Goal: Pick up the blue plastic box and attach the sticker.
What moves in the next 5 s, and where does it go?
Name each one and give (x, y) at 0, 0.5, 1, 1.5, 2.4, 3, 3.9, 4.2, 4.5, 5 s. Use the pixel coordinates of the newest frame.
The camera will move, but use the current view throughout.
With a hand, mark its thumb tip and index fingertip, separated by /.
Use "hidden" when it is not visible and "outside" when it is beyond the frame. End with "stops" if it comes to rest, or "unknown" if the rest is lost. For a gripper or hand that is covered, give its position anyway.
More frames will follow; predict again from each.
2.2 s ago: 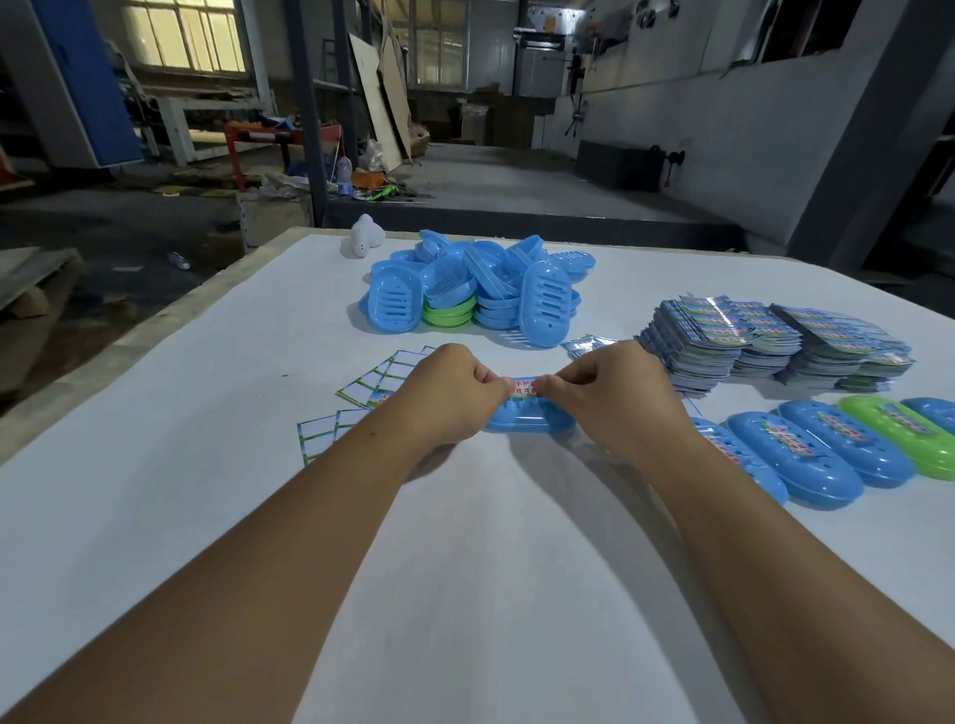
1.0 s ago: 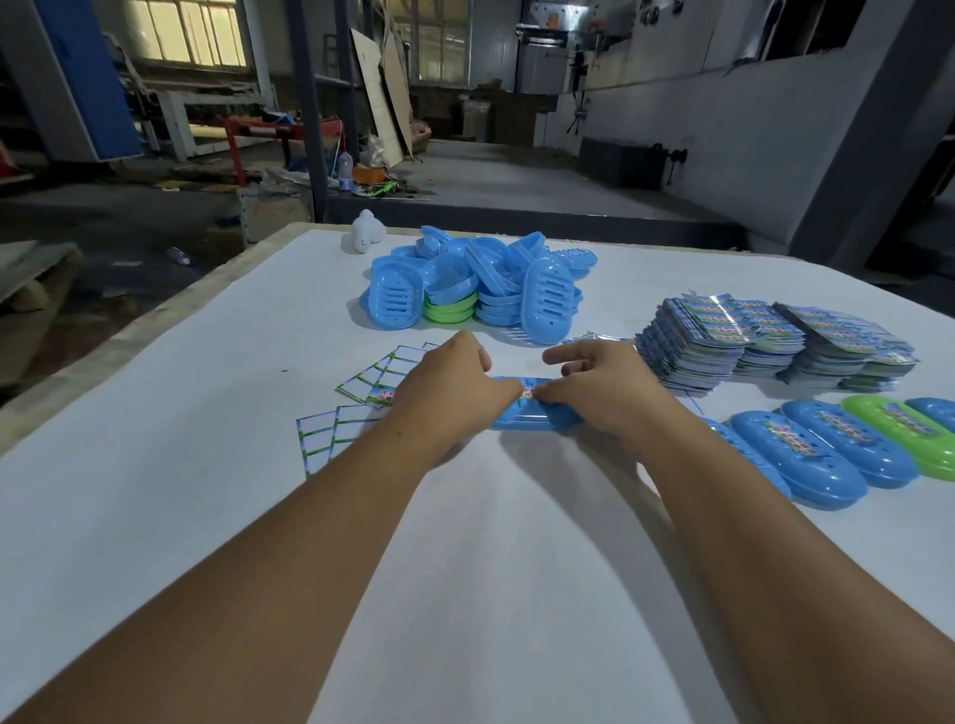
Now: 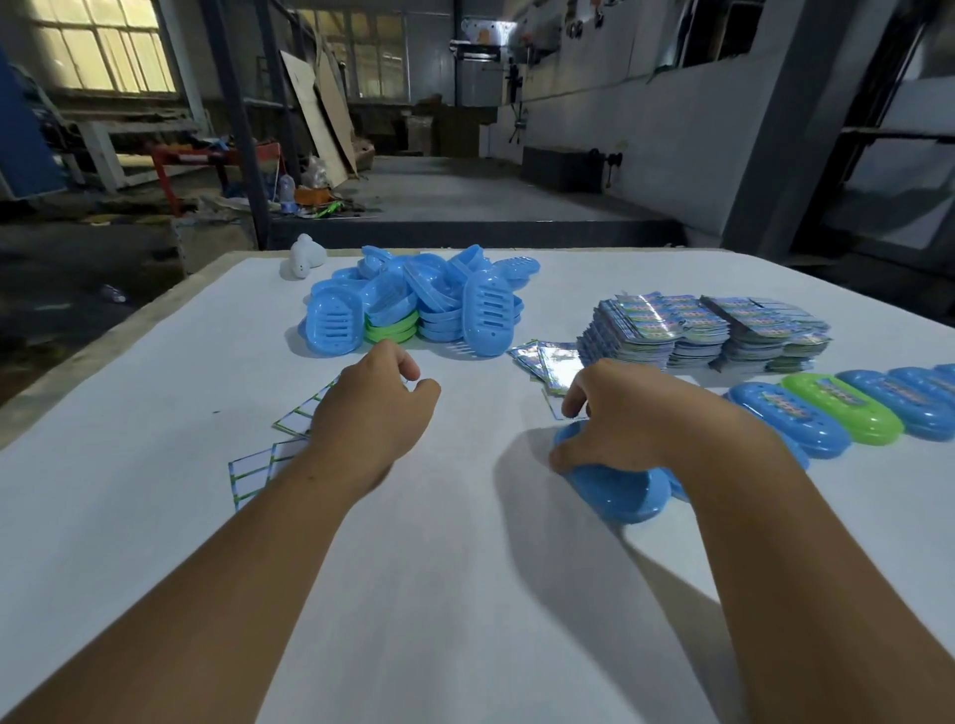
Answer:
blue plastic soap box: (612, 475) (657, 452) stops
blue plastic soap box: (334, 319) (334, 319) (328, 311) (316, 327) (459, 406) (462, 418) stops
nearly empty white sticker sheet: (322, 408) (322, 408) (322, 408) (322, 408) (356, 402) (373, 399) (383, 347) (442, 344) (467, 333) (463, 336)
small colourful sticker: (547, 435) (604, 437) (659, 439) stops
small colourful sticker: hidden hidden (348, 428) (348, 428) hidden hidden (392, 387) (442, 387) (471, 370) (470, 373)
left hand: (424, 378)/(410, 373) (419, 384)/(409, 385) (340, 340)/(337, 316) (325, 347)/(317, 347) (376, 356)/(375, 382) (367, 391)/(341, 388) (404, 340)/(362, 300) (447, 338)/(418, 315) (443, 366)/(423, 318) (447, 371)/(435, 322)
right hand: (554, 457)/(574, 425) (576, 420)/(553, 393) (465, 422)/(461, 407) (466, 420)/(466, 407) (455, 428)/(468, 369) (462, 438)/(473, 379) (457, 384)/(474, 347) (458, 381)/(464, 360) (491, 363)/(484, 348) (486, 360)/(500, 338)

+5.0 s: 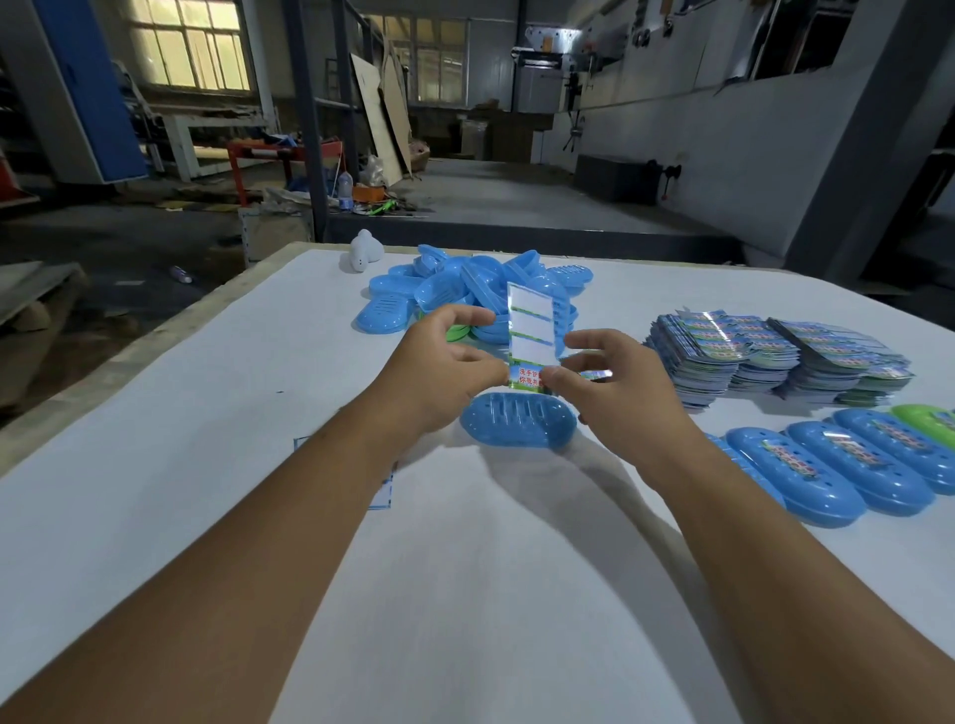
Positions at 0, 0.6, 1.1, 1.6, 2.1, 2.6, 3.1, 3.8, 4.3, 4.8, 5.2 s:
blue plastic soap box: (518, 419) (518, 419) (518, 419) (518, 419) (518, 419) (518, 419) (518, 419) (521, 425) (525, 429) (523, 426) (563, 465)
nearly empty white sticker sheet: (531, 339) (525, 340) (522, 335) (439, 384) (392, 392) stops
small colourful sticker: (527, 376) (530, 385) (542, 376) (546, 380) (533, 378) (531, 374) (535, 376) (517, 405) (519, 405) (521, 405) (561, 435)
left hand: (506, 373)/(497, 323) (520, 379)/(517, 340) (483, 356)/(487, 340) (401, 368)/(401, 364) (524, 366)/(518, 385) (532, 362)/(537, 380) (522, 358)/(509, 382) (497, 401)/(494, 413) (508, 388)/(483, 398) (516, 395)/(489, 381) (498, 389)/(497, 379)
right hand: (544, 365)/(560, 344) (533, 376)/(539, 403) (562, 369)/(555, 401) (570, 381)/(602, 406) (558, 377)/(572, 407) (543, 365)/(543, 401) (561, 377)/(574, 405) (539, 398)/(559, 426) (530, 396)/(561, 421) (524, 395)/(528, 379) (513, 451)/(523, 409)

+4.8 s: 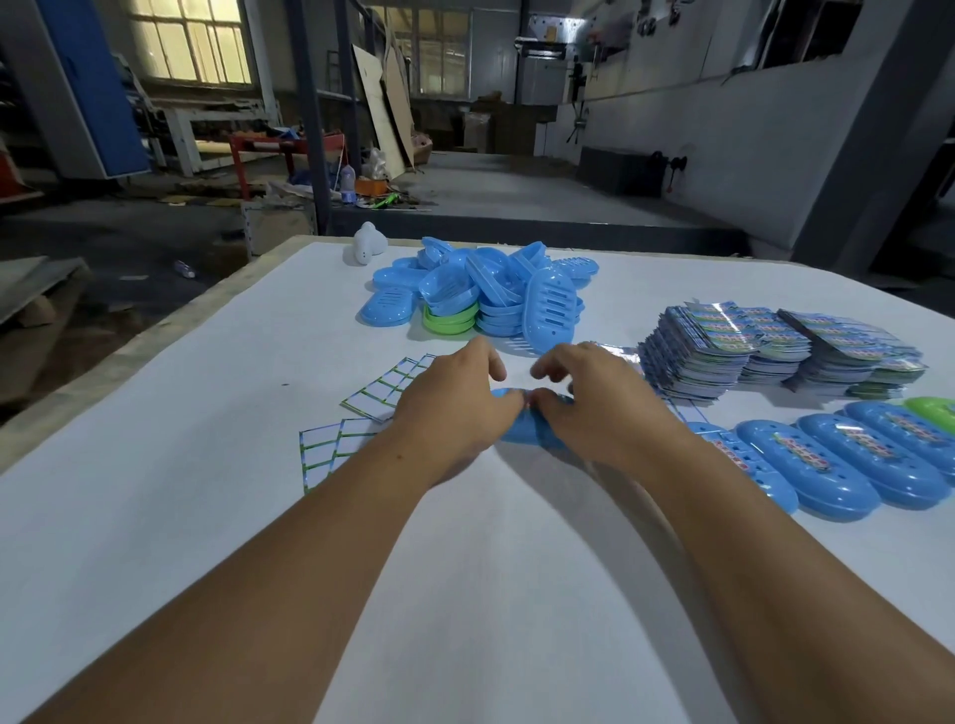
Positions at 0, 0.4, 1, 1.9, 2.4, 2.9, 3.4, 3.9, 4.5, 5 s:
blue plastic soap box: (530, 418) (571, 457) (728, 487) (751, 461) stops
blue plastic soap box: (551, 311) (551, 311) (551, 311) (552, 305) (540, 409) (537, 414) (540, 416) (529, 415) stops
colourful sticker sheet: (613, 357) (613, 357) (613, 357) (613, 357) (614, 359) (615, 361) (613, 363) (530, 342) (553, 383) (555, 393)
small colourful sticker: (528, 397) (569, 427) hidden hidden hidden hidden hidden (729, 448) stops
small colourful sticker: hidden hidden hidden hidden hidden hidden hidden (515, 309) (543, 340) (539, 351)
small colourful sticker: hidden hidden hidden hidden hidden hidden hidden (524, 334) (547, 369) (548, 378)
left hand: (523, 387)/(495, 373) (504, 381)/(504, 371) (497, 381)/(498, 383) (527, 321)/(520, 302) (490, 375)/(520, 371) (561, 419)/(540, 383) (550, 373)/(534, 384) (499, 340)/(505, 357) (505, 339)/(507, 364) (517, 342)/(521, 364)
right hand: (531, 387)/(534, 371) (520, 443)/(530, 401) (680, 433)/(641, 403) (603, 389)/(598, 372) (587, 378)/(570, 360) (623, 389)/(645, 401) (625, 376)/(638, 398) (494, 394)/(514, 374) (555, 333)/(576, 329) (547, 346)/(550, 350)

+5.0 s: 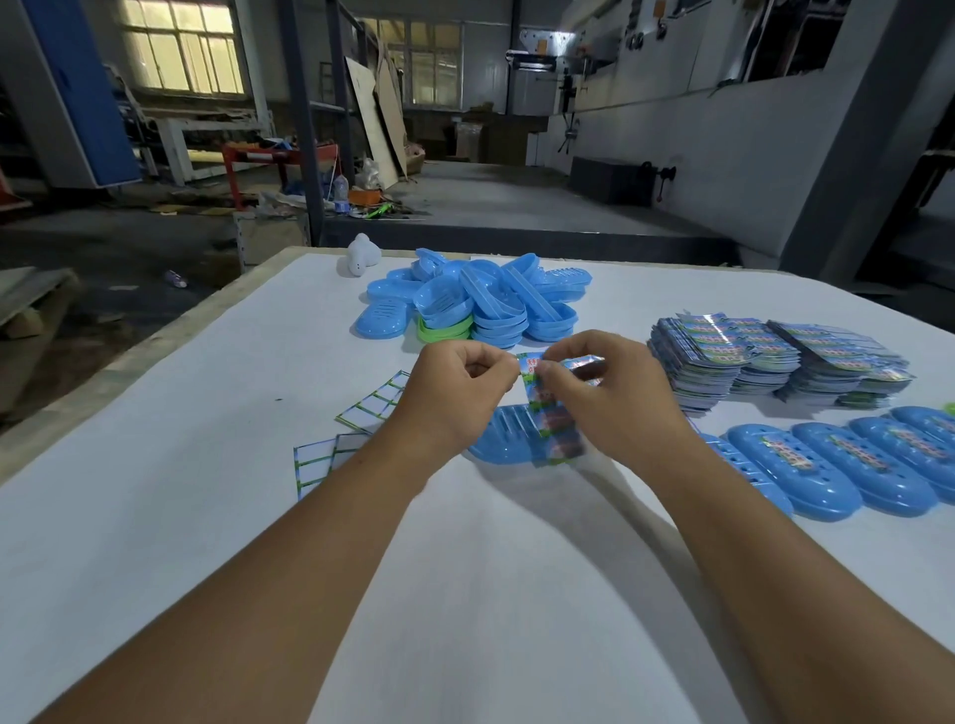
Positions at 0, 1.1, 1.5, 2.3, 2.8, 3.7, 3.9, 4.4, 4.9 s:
colourful sticker sheet: (551, 408) (512, 415) (438, 421) hidden hidden hidden hidden hidden hidden
small colourful sticker: (534, 366) (540, 371) (543, 377) (532, 385) (532, 386) (522, 410) (522, 416) stops
small colourful sticker: (543, 393) (516, 396) hidden hidden hidden hidden hidden hidden hidden
left hand: (513, 356)/(516, 379) (484, 352)/(479, 379) (406, 346)/(398, 373) (529, 372)/(528, 400) (528, 362)/(523, 382) (507, 407)/(498, 423) (501, 412)/(494, 427) (515, 409)/(487, 420) (522, 405)/(480, 404)
right hand: (542, 360)/(545, 364) (562, 372)/(573, 396) (565, 380)/(583, 406) (539, 383)/(586, 409) (539, 373)/(548, 409) (535, 400)/(569, 431) (530, 403)/(553, 432) (528, 409)/(560, 433) (528, 404)/(548, 362)

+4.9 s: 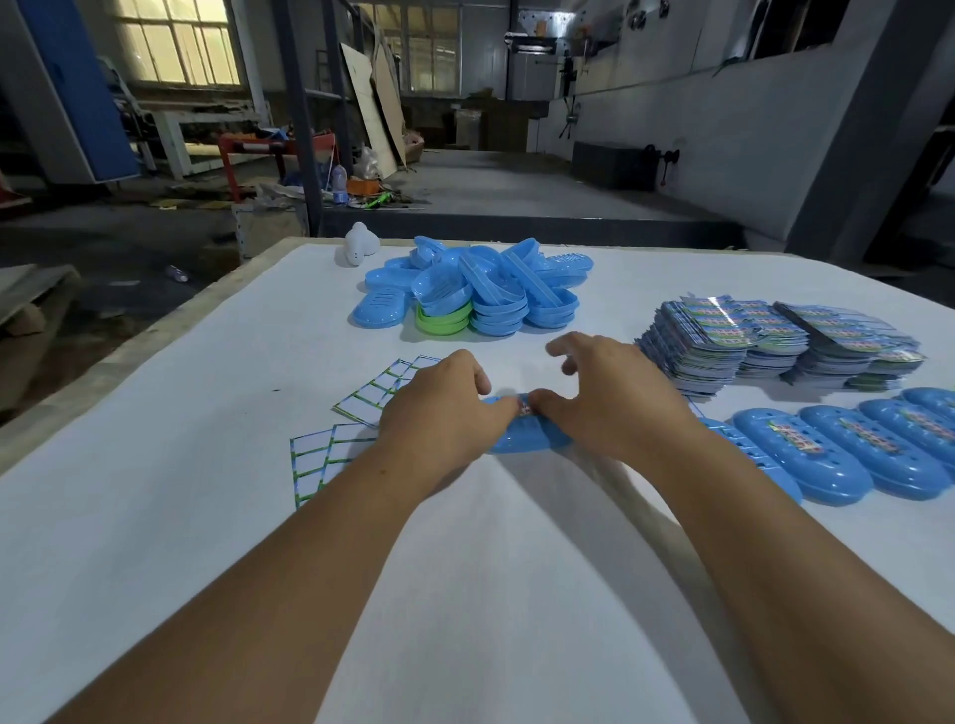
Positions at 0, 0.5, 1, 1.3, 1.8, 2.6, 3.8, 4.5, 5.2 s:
blue plastic soap box: (527, 425) (641, 468) (761, 482) (761, 473) stops
blue plastic soap box: (439, 285) (439, 285) (439, 285) (439, 285) (446, 280) (442, 284) (541, 352) (526, 416) (529, 424)
colourful sticker sheet: hidden hidden hidden (445, 414) (445, 414) (445, 414) hidden (439, 409) (510, 376)
small colourful sticker: hidden hidden hidden hidden (421, 401) (421, 401) hidden hidden (510, 354)
left hand: (521, 393)/(479, 392) (483, 376)/(479, 378) (476, 379)/(476, 383) (457, 339)/(453, 326) (430, 320)/(441, 284) (441, 315)/(440, 314) (477, 340)/(498, 336) (457, 403)/(418, 370) (516, 360)/(505, 350)
right hand: (527, 391)/(548, 349) (550, 445)/(589, 430) (664, 440)/(656, 409) (633, 412)/(608, 382) (597, 402)/(591, 378) (576, 410)/(585, 388) (536, 366)/(541, 310) (524, 425)/(525, 382) (522, 376)/(524, 334)

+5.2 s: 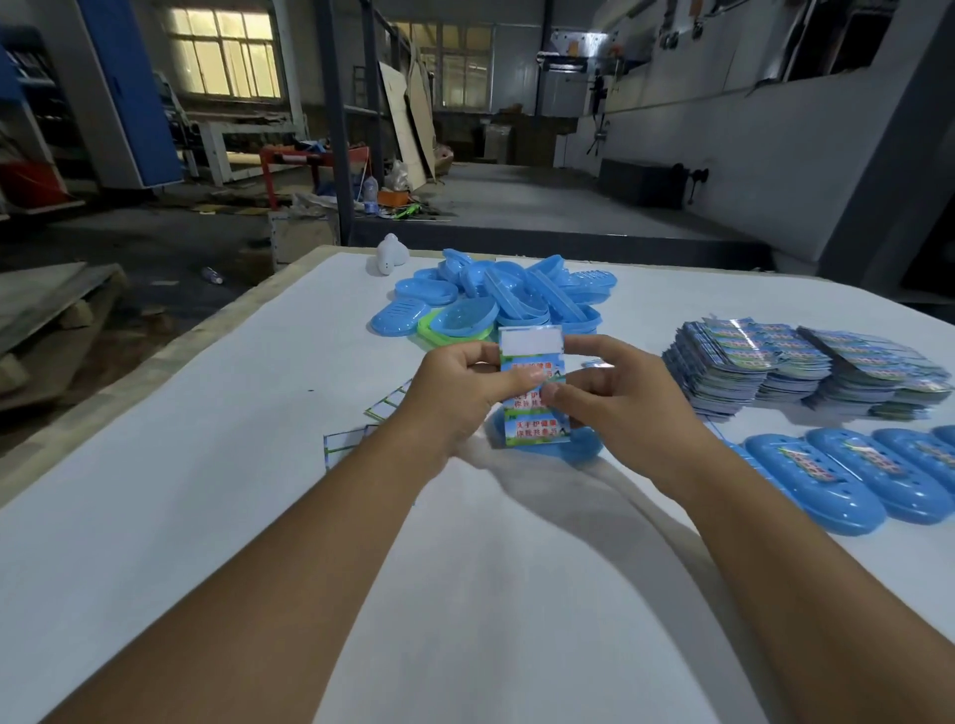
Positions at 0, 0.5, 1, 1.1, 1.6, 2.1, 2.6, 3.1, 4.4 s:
colourful sticker sheet: (534, 387) (557, 385) (565, 402) (567, 403) (566, 404) (503, 392) (471, 411) hidden hidden
small colourful sticker: (533, 366) (552, 365) (559, 378) (559, 380) (557, 383) (588, 373) (573, 382) (558, 382) (546, 371)
left hand: (539, 372)/(529, 362) (515, 369)/(516, 396) (541, 383)/(541, 397) (539, 384)/(542, 396) (538, 385)/(534, 400) (466, 362)/(463, 387) (460, 359)/(454, 370) (554, 373)/(555, 388) (536, 363)/(536, 385)
right hand: (544, 387)/(548, 347) (559, 376)/(566, 351) (550, 377)/(559, 398) (554, 377)/(560, 401) (577, 383)/(582, 403) (606, 376)/(609, 405) (598, 380)/(597, 406) (570, 380)/(576, 408) (580, 379)/(546, 382)

